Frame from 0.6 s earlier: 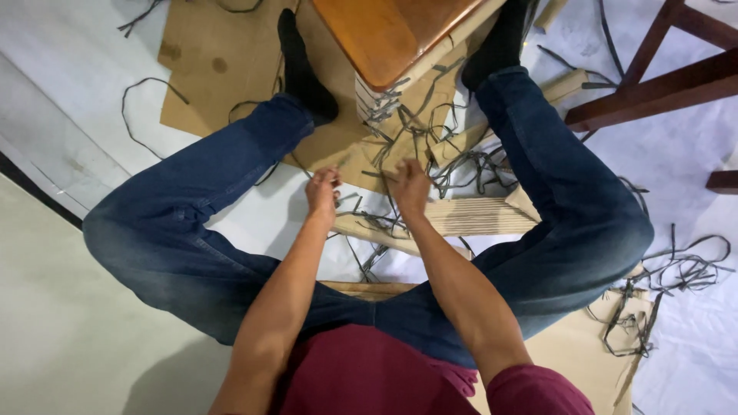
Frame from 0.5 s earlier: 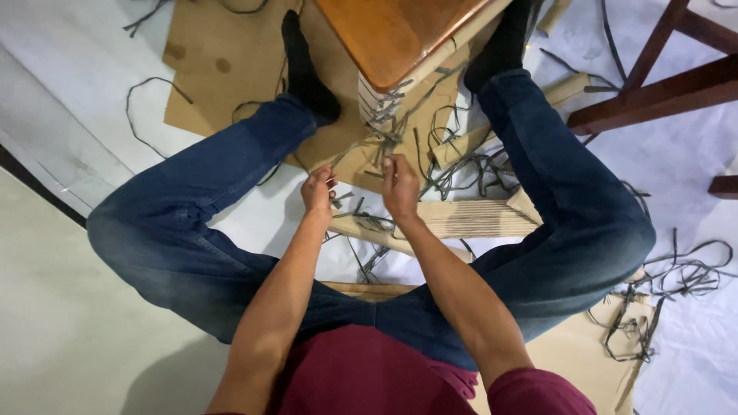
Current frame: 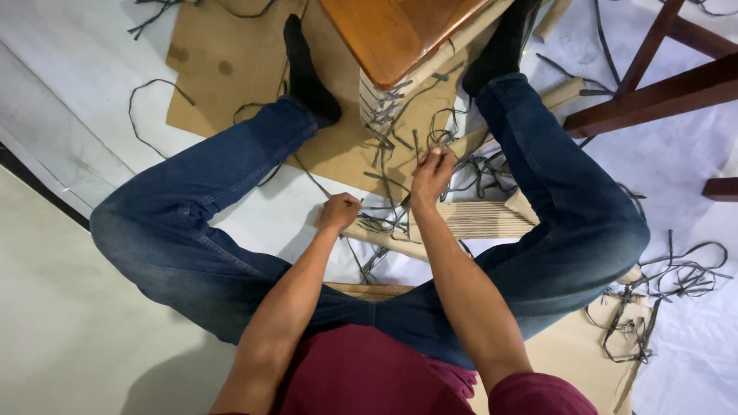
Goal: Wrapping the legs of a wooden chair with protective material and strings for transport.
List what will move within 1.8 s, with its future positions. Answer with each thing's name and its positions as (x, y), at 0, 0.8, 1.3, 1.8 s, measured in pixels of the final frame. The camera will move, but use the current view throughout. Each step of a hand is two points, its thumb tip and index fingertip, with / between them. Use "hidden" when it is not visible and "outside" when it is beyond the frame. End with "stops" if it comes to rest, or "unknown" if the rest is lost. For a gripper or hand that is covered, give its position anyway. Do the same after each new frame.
wooden chair: (395, 36) (395, 36) (399, 26) (405, 19)
left hand: (357, 205)/(359, 204) (365, 190)/(359, 176) (412, 98)/(344, 36) (333, 141)/(297, 104)
right hand: (438, 148)/(430, 149) (449, 134)/(445, 126) (548, 27)/(539, 15) (500, 38)/(489, 27)

